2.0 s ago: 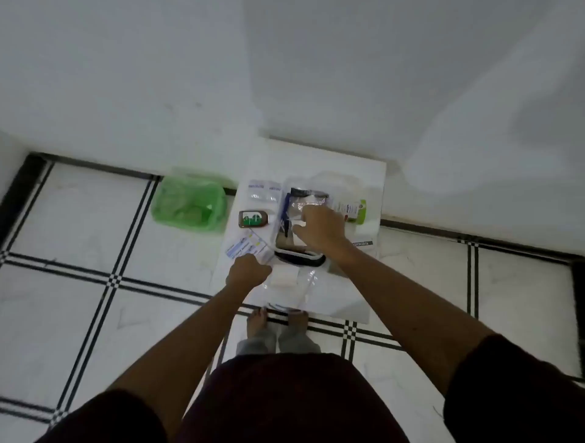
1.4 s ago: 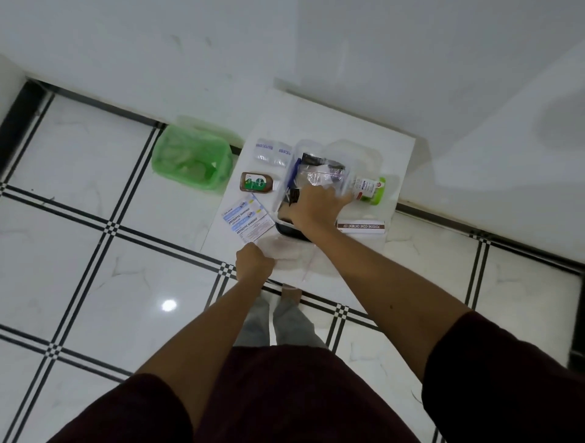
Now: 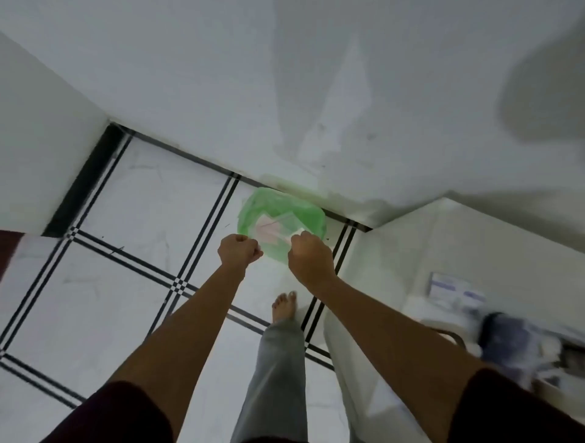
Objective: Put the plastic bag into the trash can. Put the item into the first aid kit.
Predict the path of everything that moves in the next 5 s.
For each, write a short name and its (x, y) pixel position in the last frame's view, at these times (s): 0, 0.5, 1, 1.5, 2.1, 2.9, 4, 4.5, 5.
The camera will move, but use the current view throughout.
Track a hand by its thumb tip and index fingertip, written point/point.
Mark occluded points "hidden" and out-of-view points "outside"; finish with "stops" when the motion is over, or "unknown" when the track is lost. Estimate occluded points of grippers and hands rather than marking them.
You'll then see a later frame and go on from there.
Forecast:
clear plastic bag: (274, 230) (288, 236) stops
brown bottle with green label: (448, 339) (448, 339) (448, 339) (448, 339) (447, 341) (445, 343) (531, 387) (539, 389) (537, 389)
white and lime-green container: outside outside outside outside outside outside (562, 350) (572, 360) (573, 366)
blue and white printed packet: outside outside outside outside outside outside outside outside (445, 401)
left hand: (256, 249)/(254, 244) (257, 235)/(253, 230) (301, 245)/(301, 234) outside outside (446, 361)/(451, 339) (534, 422)/(551, 396) (560, 414)/(556, 387) outside/(424, 378)
right hand: (301, 255)/(299, 255) (284, 246)/(285, 243) (325, 252)/(327, 243) outside outside outside outside outside outside

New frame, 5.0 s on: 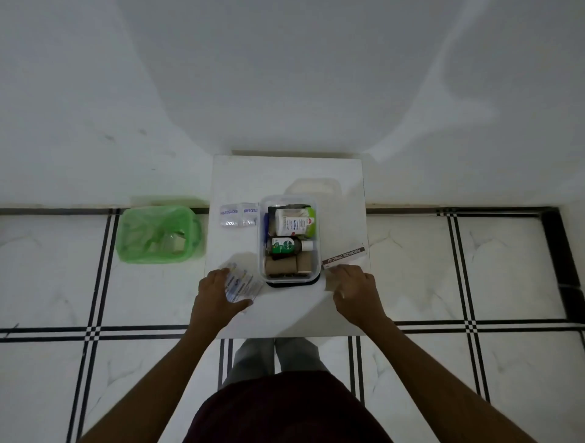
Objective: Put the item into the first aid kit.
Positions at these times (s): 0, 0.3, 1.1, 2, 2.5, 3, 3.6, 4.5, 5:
blue and white printed packet: (240, 282) (240, 279) (262, 222) (277, 230) (270, 219) stops
tan bandage roll: (335, 279) (334, 281) (287, 259) (288, 268) stops
white gauze packet with blue lettering: (239, 215) (239, 215) (239, 215) (239, 215) (245, 214) (243, 221) (264, 224) (262, 225) (284, 241)
slim white and dark red pack: (344, 256) (344, 256) (344, 256) (344, 256) (330, 254) (330, 249) (310, 247) (279, 253) (281, 249)
left hand: (251, 306)/(229, 276) (249, 297)/(231, 280) (270, 223)/(265, 228) (266, 236)/(268, 222) (239, 233)/(237, 205) (249, 229)/(237, 216) (257, 220)/(251, 223) (254, 224)/(248, 227) (283, 245)/(276, 252)
right hand: (337, 290)/(333, 275) (338, 295)/(333, 281) (292, 267)/(292, 257) (347, 247)/(342, 233) (346, 267)/(332, 250) (340, 260)/(329, 245) (302, 240)/(325, 224) (289, 254)/(292, 245) (300, 242)/(299, 236)

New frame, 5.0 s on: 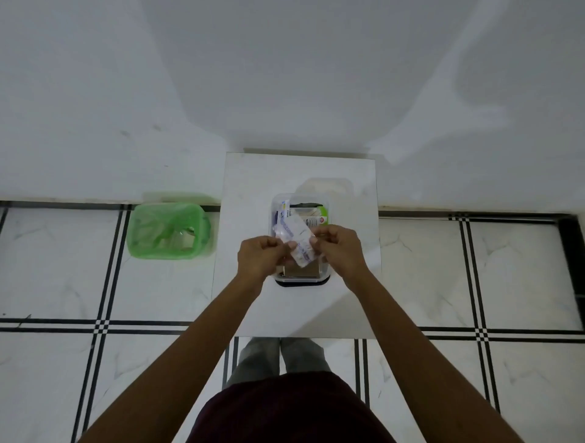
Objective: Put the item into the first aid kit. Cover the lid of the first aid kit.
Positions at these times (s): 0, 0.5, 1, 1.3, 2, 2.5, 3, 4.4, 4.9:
white and lime-green container: (312, 217) (312, 217) (312, 217) (275, 215) hidden hidden hidden hidden hidden
blue and white printed packet: (282, 209) (282, 209) (282, 209) (251, 218) hidden hidden hidden hidden hidden
white gauze packet with blue lettering: (296, 239) (295, 263) (296, 263) (272, 259) hidden hidden hidden hidden hidden
slim white and dark red pack: (292, 246) (293, 243) (293, 243) (270, 239) hidden hidden hidden hidden hidden
clear plastic first aid box: (301, 238) (301, 238) (299, 239) (269, 233) (289, 230) stops
black lid with first aid label: (302, 283) (302, 283) (302, 283) (310, 247) (296, 226) (288, 229) (286, 231) (286, 219) (283, 215)
left hand: (295, 243)/(288, 249) (285, 270)/(283, 257) (270, 253)/(273, 234) (243, 255)/(248, 237) (258, 236)/(260, 224) (269, 243)/(259, 219) (258, 251)/(254, 237) (254, 213)/(265, 231) (274, 216)/(259, 190)
right hand: (312, 241)/(311, 234) (309, 249)/(303, 249) (332, 258)/(333, 260) (328, 258)/(333, 267) (265, 251)/(273, 247) (321, 232)/(325, 244) (316, 241)/(321, 249) (320, 211)/(317, 227) (284, 225)/(307, 191)

